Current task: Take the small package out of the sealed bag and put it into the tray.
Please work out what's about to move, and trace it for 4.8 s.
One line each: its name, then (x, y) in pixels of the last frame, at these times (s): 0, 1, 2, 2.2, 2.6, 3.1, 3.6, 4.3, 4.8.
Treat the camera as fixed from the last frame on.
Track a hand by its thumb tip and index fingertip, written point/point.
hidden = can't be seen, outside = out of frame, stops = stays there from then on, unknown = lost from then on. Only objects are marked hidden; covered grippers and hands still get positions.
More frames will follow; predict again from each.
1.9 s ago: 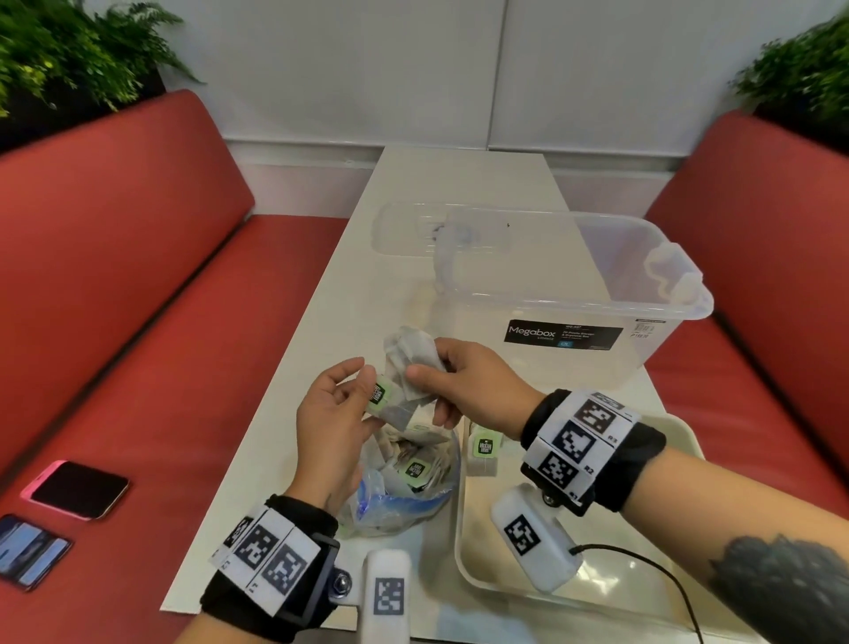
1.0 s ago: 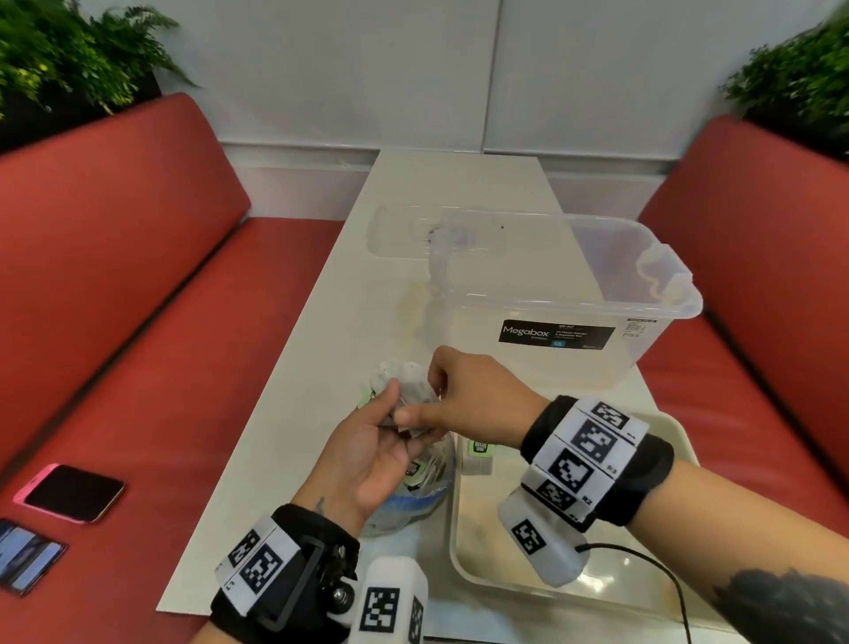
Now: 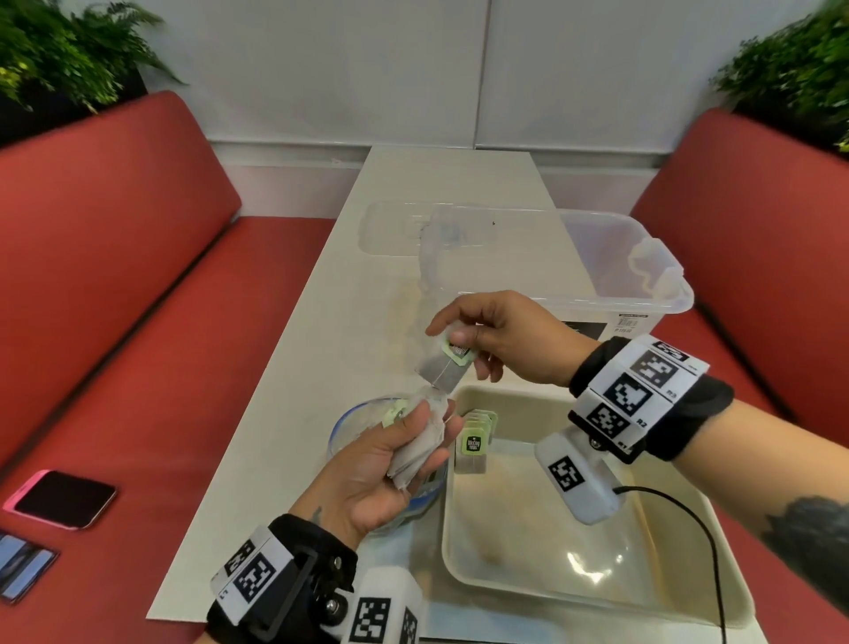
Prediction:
bunch of white tea bags with green tags: (417, 441) (401, 434) (413, 459) (410, 453) (418, 467) (419, 455) (434, 456) (435, 502) (436, 505)
tea bag with green tag: (447, 361) (483, 446) (471, 450) (471, 452) (471, 456) (471, 456) (471, 456) hidden hidden
tea bag with green tag: hidden hidden hidden hidden hidden (479, 386) (478, 414) (471, 452) (469, 450)
left hand: (422, 407)/(451, 403) (404, 398)/(418, 388) (412, 417)/(438, 422) (402, 423)/(440, 422) (411, 424)/(437, 425) (436, 434)/(446, 413) (456, 450)/(457, 406) (455, 506)/(468, 469) (458, 504)/(471, 468)
right hand: (450, 336)/(431, 336) (491, 432)/(483, 426) (493, 478)/(464, 475) (483, 453)/(466, 454) (443, 445)/(430, 433) (469, 365)/(464, 360) (481, 403)/(477, 397) (479, 435)/(475, 431) (492, 480)/(478, 487)

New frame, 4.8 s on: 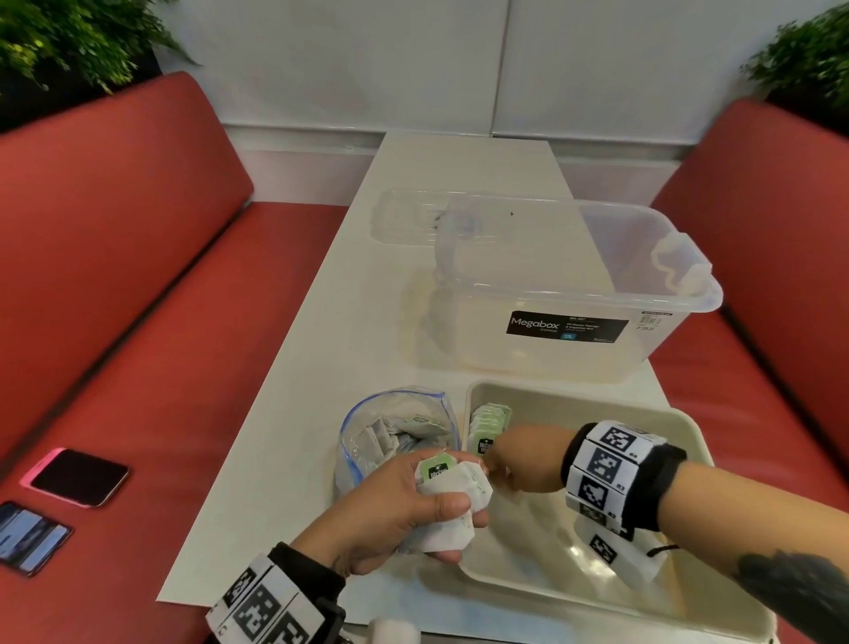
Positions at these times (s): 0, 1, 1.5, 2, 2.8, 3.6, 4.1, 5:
bunch of white tea bags with green tags: (448, 502) (438, 466) (442, 458) (441, 458) (434, 522) (439, 488) (433, 482) (419, 475)
tea bag with green tag: (483, 446) (491, 465) (491, 465) (491, 465) hidden hidden hidden hidden
tea bag with green tag: hidden (473, 430) (497, 400) (495, 433) (484, 462) (486, 468) (486, 468) hidden
tea bag with green tag: hidden hidden hidden hidden (440, 494) (443, 453) (478, 394) (497, 476)
left hand: (472, 503)/(484, 465) (458, 476)/(483, 419) (456, 479)/(478, 413) (448, 473)/(475, 408) (439, 541)/(483, 487) (454, 507)/(445, 390) (442, 480)/(456, 426) (426, 471)/(446, 412)
right hand: (505, 477)/(490, 484) (479, 425)/(465, 418) (502, 387)/(488, 376) (495, 413)/(489, 404) (508, 485)/(485, 482) (453, 413)/(468, 414) (492, 381)/(505, 376) (501, 464)/(496, 454)

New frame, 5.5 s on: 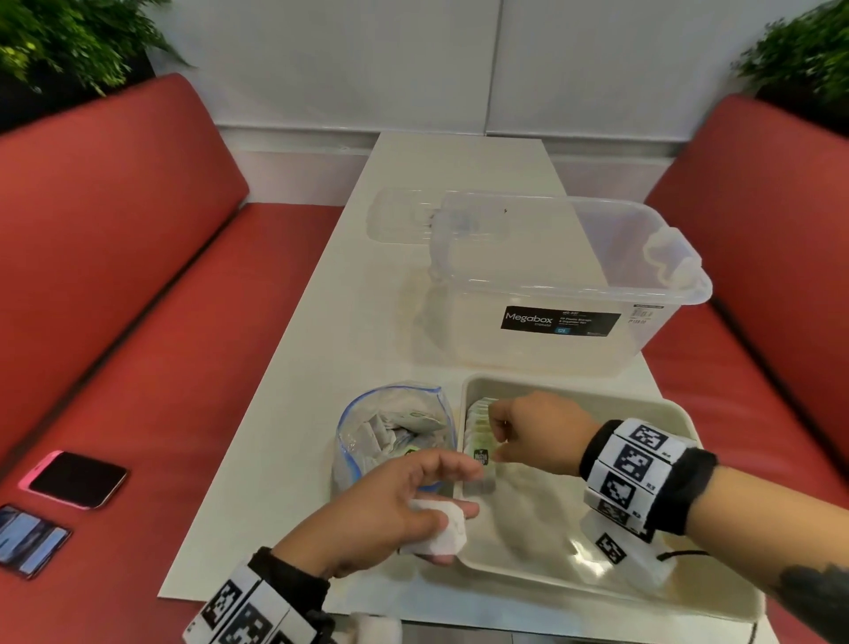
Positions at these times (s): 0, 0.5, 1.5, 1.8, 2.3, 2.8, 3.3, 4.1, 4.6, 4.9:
tea bag with green tag: hidden hidden (472, 409) (466, 401) (497, 435) (478, 466) stops
clear zip bag with blue seal: (394, 436) (394, 436) (394, 436) (394, 436) (394, 436) (394, 436) (394, 436) (394, 436) (394, 436) (384, 453)
left hand: (445, 520)/(481, 478) (445, 520)/(479, 475) (451, 386)/(471, 392) (476, 396)/(482, 397) (474, 457)/(468, 405) (478, 581)/(485, 557) (480, 575)/(491, 545) (478, 574)/(495, 542) (418, 471)/(431, 463) (347, 457)/(359, 401)
right hand: (492, 452)/(499, 442) (501, 490)/(472, 485) (465, 374)/(438, 362) (460, 374)/(445, 365) (495, 424)/(492, 411) (477, 458)/(476, 450) (509, 518)/(495, 501) (500, 523)/(465, 482) (499, 522)/(477, 498) (478, 451)/(479, 450)

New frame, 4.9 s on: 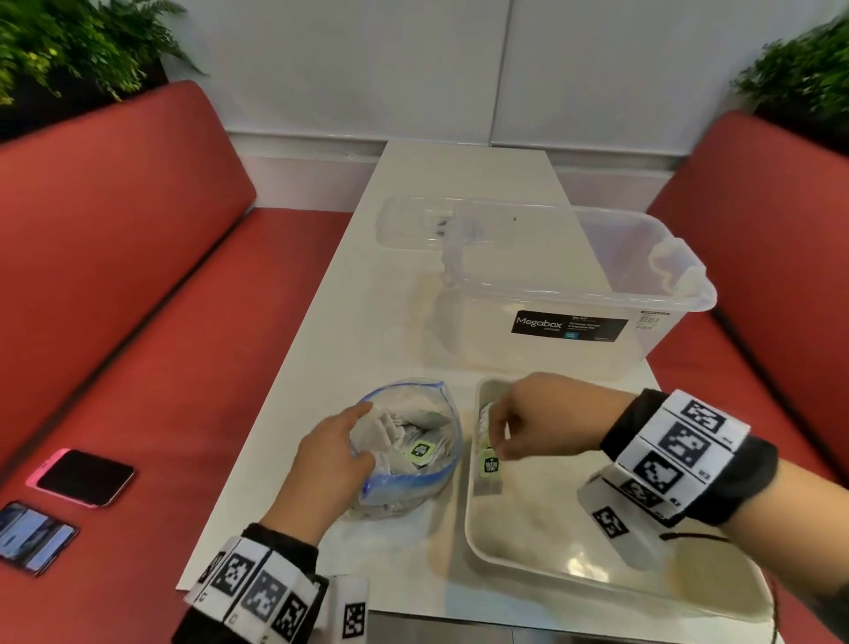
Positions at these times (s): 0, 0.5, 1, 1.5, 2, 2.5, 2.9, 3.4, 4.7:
bunch of white tea bags with green tags: hidden hidden hidden (388, 407) (376, 421) (422, 407) (446, 433) (491, 434) (470, 474)
tea bag with green tag: hidden hidden hidden hidden hidden hidden (521, 366) (539, 401) (521, 416)
clear zip bag with blue seal: (405, 447) (379, 453) (366, 453) (382, 449) stops
left hand: (362, 455)/(374, 400) (341, 480)/(355, 413) (344, 475)/(345, 410) (343, 421)/(328, 379) (347, 358)/(420, 360) (424, 362)/(448, 359) (471, 415)/(483, 380) (513, 441)/(551, 396) (490, 480)/(524, 440)
right hand: (493, 448)/(493, 448) (370, 443)/(379, 440) (367, 444)/(372, 456) (393, 395)/(402, 397) (384, 410)/(409, 397) (429, 415)/(442, 402) (518, 352)/(527, 353) (528, 378)/(537, 373) (519, 398)/(532, 384)

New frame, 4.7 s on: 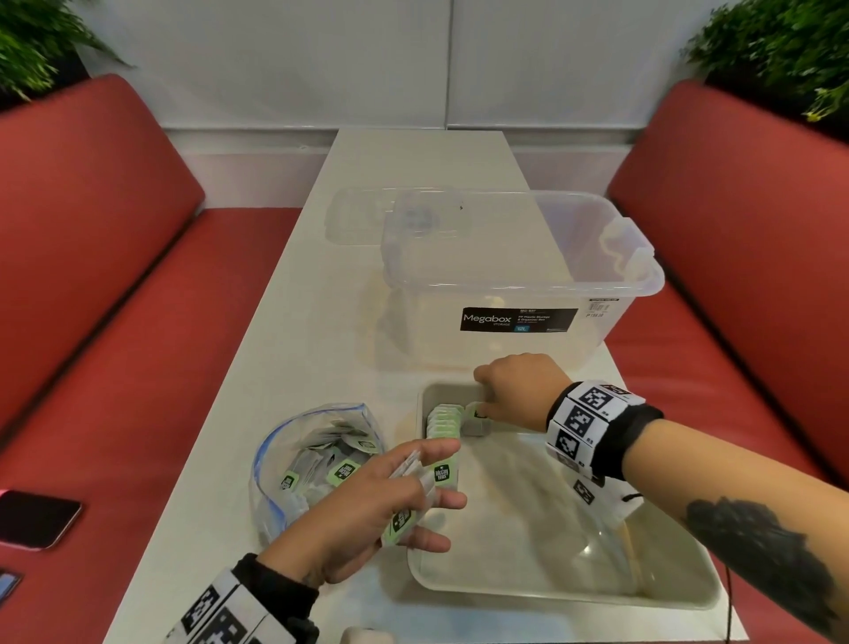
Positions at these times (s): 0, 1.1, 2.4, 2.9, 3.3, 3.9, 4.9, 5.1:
bunch of white tea bags with green tags: (407, 498) (382, 461) (399, 461) (391, 482) (393, 484) (384, 479) (381, 466) (407, 481)
tea bag with green tag: hidden hidden (439, 428) (485, 436) (473, 432) stops
left hand: (427, 504)/(467, 453) (384, 407)/(416, 405) (415, 464)/(452, 430) (407, 480)/(440, 445) (407, 482)/(441, 447) (403, 431)/(431, 427) (377, 414)/(421, 421) (408, 425)/(464, 425)
right hand: (472, 400)/(485, 383) (407, 430)/(388, 417) (440, 401)/(445, 396) (496, 405)/(483, 410) (491, 403)/(486, 407) (468, 390)/(473, 384) (444, 377)/(433, 380) (440, 383)/(429, 387)

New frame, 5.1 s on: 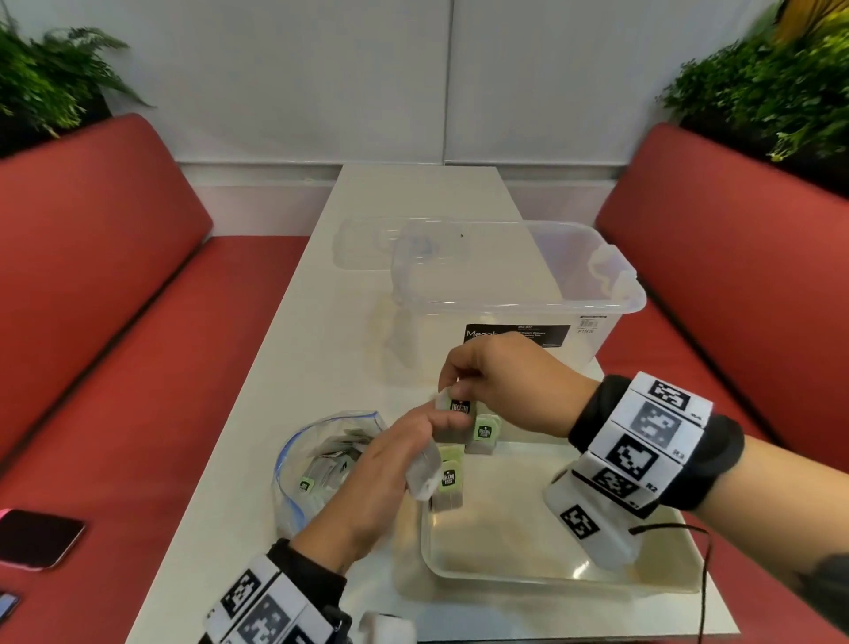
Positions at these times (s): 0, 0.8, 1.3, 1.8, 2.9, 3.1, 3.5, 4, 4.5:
bunch of white tea bags with green tags: (423, 470) (396, 483) (399, 486) (392, 443) hidden hidden hidden hidden hidden
tea bag with green tag: (454, 413) (486, 438) (482, 439) hidden (491, 441) (491, 441) (491, 441) hidden hidden
tea bag with green tag: hidden hidden hidden hidden (445, 407) (449, 409) (448, 401) (476, 440) (485, 450)
left hand: (424, 420)/(472, 421) (393, 433)/(435, 430) (394, 436)/(437, 434) (375, 408)/(411, 390) (438, 398)/(440, 390) (439, 396)/(443, 399) (445, 391)/(449, 391) (432, 462)/(434, 438) (435, 510)/(436, 484)
right hand: (450, 386)/(440, 391) (495, 412)/(483, 419) (494, 414)/(489, 415) (452, 421)/(444, 398) (425, 377)/(431, 379) (426, 370)/(431, 372) (432, 391)/(438, 374) (479, 415)/(473, 410) (492, 425)/(491, 426)

